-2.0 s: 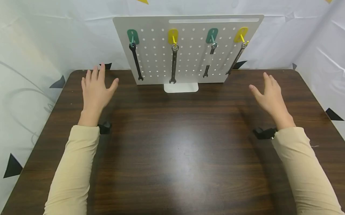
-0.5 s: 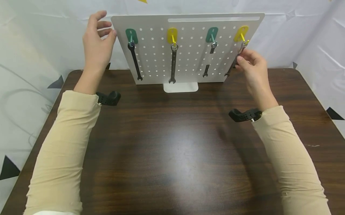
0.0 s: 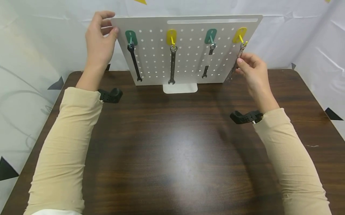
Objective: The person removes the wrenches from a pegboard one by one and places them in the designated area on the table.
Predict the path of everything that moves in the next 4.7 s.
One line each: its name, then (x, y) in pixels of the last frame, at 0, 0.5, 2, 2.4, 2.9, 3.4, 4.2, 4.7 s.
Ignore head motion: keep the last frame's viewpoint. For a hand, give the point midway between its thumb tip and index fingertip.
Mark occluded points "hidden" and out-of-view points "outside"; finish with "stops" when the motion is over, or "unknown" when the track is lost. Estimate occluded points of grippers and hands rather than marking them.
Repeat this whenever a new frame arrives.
small silver wrench: (237, 62) (241, 65) (245, 63) (249, 64) (249, 73) (246, 84) (239, 98) (239, 101)
right hand: (235, 60) (238, 63) (242, 60) (247, 61) (246, 70) (241, 81) (237, 95) (237, 97)

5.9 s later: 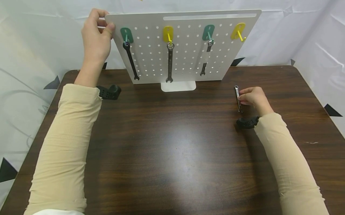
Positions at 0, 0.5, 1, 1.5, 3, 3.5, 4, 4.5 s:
right hand: (237, 96) (237, 89) (221, 72) (211, 62) stops

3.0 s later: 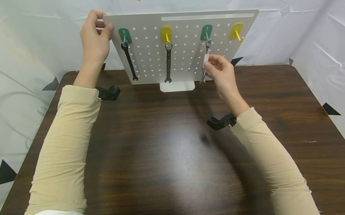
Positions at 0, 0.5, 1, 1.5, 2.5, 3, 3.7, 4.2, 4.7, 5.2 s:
silver wrench with white label: (205, 62) (207, 64) (208, 64) (208, 63) (210, 63) (218, 66) (230, 74) (236, 77) (241, 82) (245, 87)
right hand: (204, 62) (205, 63) (206, 63) (206, 62) (209, 62) (216, 65) (228, 71) (234, 76) (238, 80) (240, 85)

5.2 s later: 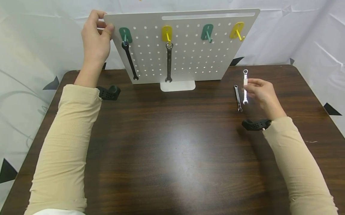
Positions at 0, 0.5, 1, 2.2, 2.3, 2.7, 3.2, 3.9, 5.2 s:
silver wrench with white label: (245, 87) (245, 93) (246, 96) (244, 98) stops
right hand: (241, 85) (243, 90) (242, 93) (242, 96) (241, 96) (242, 96) (243, 97) (238, 85) (174, 66)

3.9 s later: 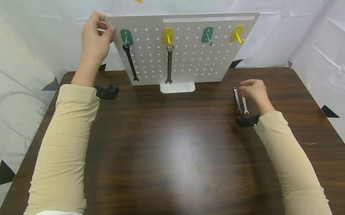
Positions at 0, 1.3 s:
right hand: (237, 87) (174, 68)

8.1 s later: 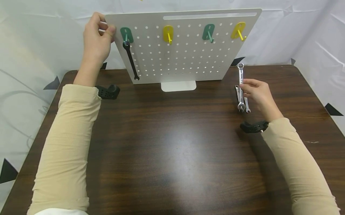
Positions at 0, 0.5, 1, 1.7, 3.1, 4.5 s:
large silver wrench: (241, 87) (248, 90) (253, 94) (254, 98) stops
right hand: (237, 84) (246, 87) (250, 90) (251, 94) (250, 97) (201, 74)

